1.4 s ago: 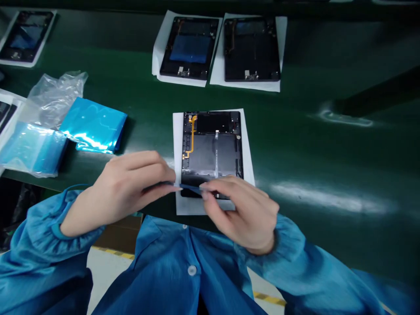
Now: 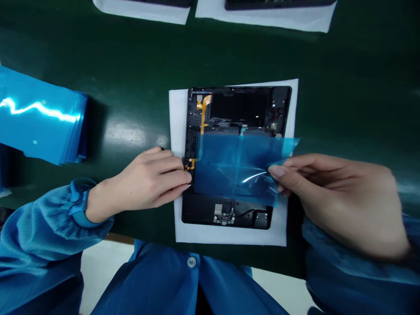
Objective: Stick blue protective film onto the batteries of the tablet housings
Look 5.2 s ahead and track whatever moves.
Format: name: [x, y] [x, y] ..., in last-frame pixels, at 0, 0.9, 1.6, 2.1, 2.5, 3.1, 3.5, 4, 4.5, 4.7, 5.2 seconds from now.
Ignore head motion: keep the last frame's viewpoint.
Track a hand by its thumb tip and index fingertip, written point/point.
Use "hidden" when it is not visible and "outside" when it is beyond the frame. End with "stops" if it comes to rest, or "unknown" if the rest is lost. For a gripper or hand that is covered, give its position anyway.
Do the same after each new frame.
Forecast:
black tablet housing on white sheet: [236, 157] [236, 157] [236, 157] [236, 157] [236, 157] [236, 157] [236, 157] [236, 157] [227, 175] [228, 176] outside
blue protective film: [241, 168] [238, 167] [236, 165] [240, 169] [248, 172] [235, 169] [235, 169] [235, 169] [233, 180] [235, 184] outside
left hand: [188, 184]/[187, 183] [185, 183]/[185, 183] [185, 183]/[184, 183] [190, 176]/[194, 171] [231, 164]/[255, 163] [190, 194]/[201, 117] [190, 191]/[200, 117] [197, 149]/[200, 101] [204, 93]/[204, 97] [205, 74]/[201, 93] unknown
right hand: [268, 166]/[269, 170] [262, 164]/[267, 170] [262, 165]/[266, 168] [273, 162]/[269, 154] [298, 149]/[287, 146] [200, 199]/[197, 164] [239, 200]/[233, 174] [242, 173]/[240, 144] [269, 182]/[279, 157] [274, 178]/[311, 143] outside

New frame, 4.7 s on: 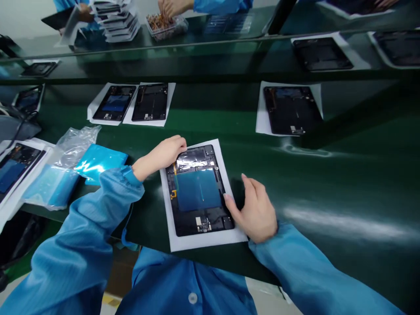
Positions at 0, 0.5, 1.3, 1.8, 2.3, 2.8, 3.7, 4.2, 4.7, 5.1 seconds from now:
black tablet housing on white sheet: [199, 190] [199, 105] [150, 125] stops
black tablet housing on white sheet: [151, 102] [151, 102] [145, 123] [187, 184] stops
blue protective film: [198, 190] [198, 109] [150, 126] stops
blue protective film: hidden hidden hidden hidden hidden [102, 164] [87, 268] [92, 254] [99, 275] [124, 256]
right hand: [226, 193]/[239, 174] [220, 110]/[219, 119] [179, 132]/[164, 145] [198, 185]/[200, 181] [171, 207]/[168, 193] [139, 210]/[134, 204] [76, 302]/[81, 282] [109, 239]/[115, 231] [85, 309]/[98, 280] [138, 265]/[122, 264]

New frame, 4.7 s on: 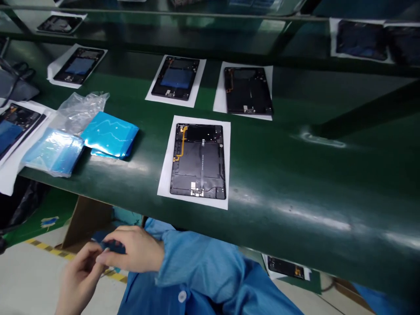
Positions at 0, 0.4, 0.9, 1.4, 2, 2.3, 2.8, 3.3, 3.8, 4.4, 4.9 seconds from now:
blue protective film: [105, 241] [134, 222] [194, 180] [210, 161] [210, 165] [210, 166] [210, 165] [211, 167] [210, 168] stops
right hand: [93, 269]/[104, 246] [150, 231]/[135, 228] [214, 179]/[216, 182] [216, 156]/[227, 160] [218, 157]/[225, 163] [217, 155]/[225, 163] [216, 155]/[225, 163] [218, 160]/[226, 164] [220, 161]/[224, 163] stops

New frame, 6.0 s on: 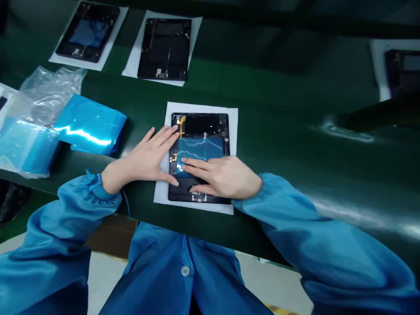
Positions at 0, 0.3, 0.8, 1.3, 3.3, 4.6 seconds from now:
black tablet housing on white sheet: [165, 49] [165, 49] [165, 49] [165, 49] hidden [213, 170]
left hand: [179, 181]/[180, 132] [178, 185]/[180, 133] [178, 184]/[178, 132] [189, 140]/[183, 121] unknown
right hand: [191, 185]/[184, 165] [185, 180]/[181, 154] [199, 180]/[197, 158] [213, 165]/[212, 148] [195, 98]/[191, 93] [231, 169]/[235, 169]

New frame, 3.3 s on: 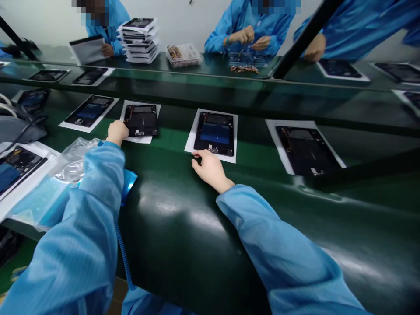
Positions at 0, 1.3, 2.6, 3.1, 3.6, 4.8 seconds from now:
black tablet housing on white sheet: hidden [213, 227] [215, 219] stops
blue protective film: hidden hidden [72, 294] outside outside [221, 222]
right hand: [194, 160]/[191, 155] [229, 227]/[234, 226] unknown

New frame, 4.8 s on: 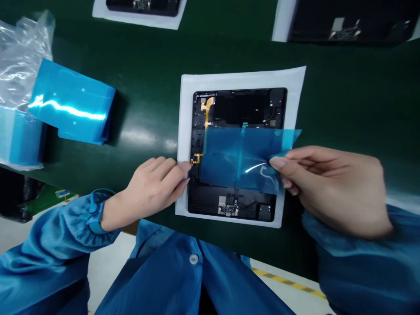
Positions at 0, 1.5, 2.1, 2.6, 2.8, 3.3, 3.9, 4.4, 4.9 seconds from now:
blue protective film: [244, 159] [244, 162] [243, 162] [240, 161] [239, 159] [237, 159] [240, 162] [231, 159] [231, 159]
left hand: [185, 176]/[187, 169] [189, 178]/[195, 168] [189, 178]/[195, 168] [187, 179]/[193, 168] [185, 179]/[194, 169] [189, 176]/[198, 165] [221, 157]/[242, 140] [196, 181]/[208, 120] [197, 182]/[205, 119]
right hand: [269, 159]/[271, 162] [264, 159]/[273, 164] [266, 159]/[273, 165] [263, 160]/[270, 166] [260, 160]/[267, 166] [259, 160]/[266, 159] [276, 159]/[265, 155] [205, 191]/[200, 161] [229, 183]/[231, 154]

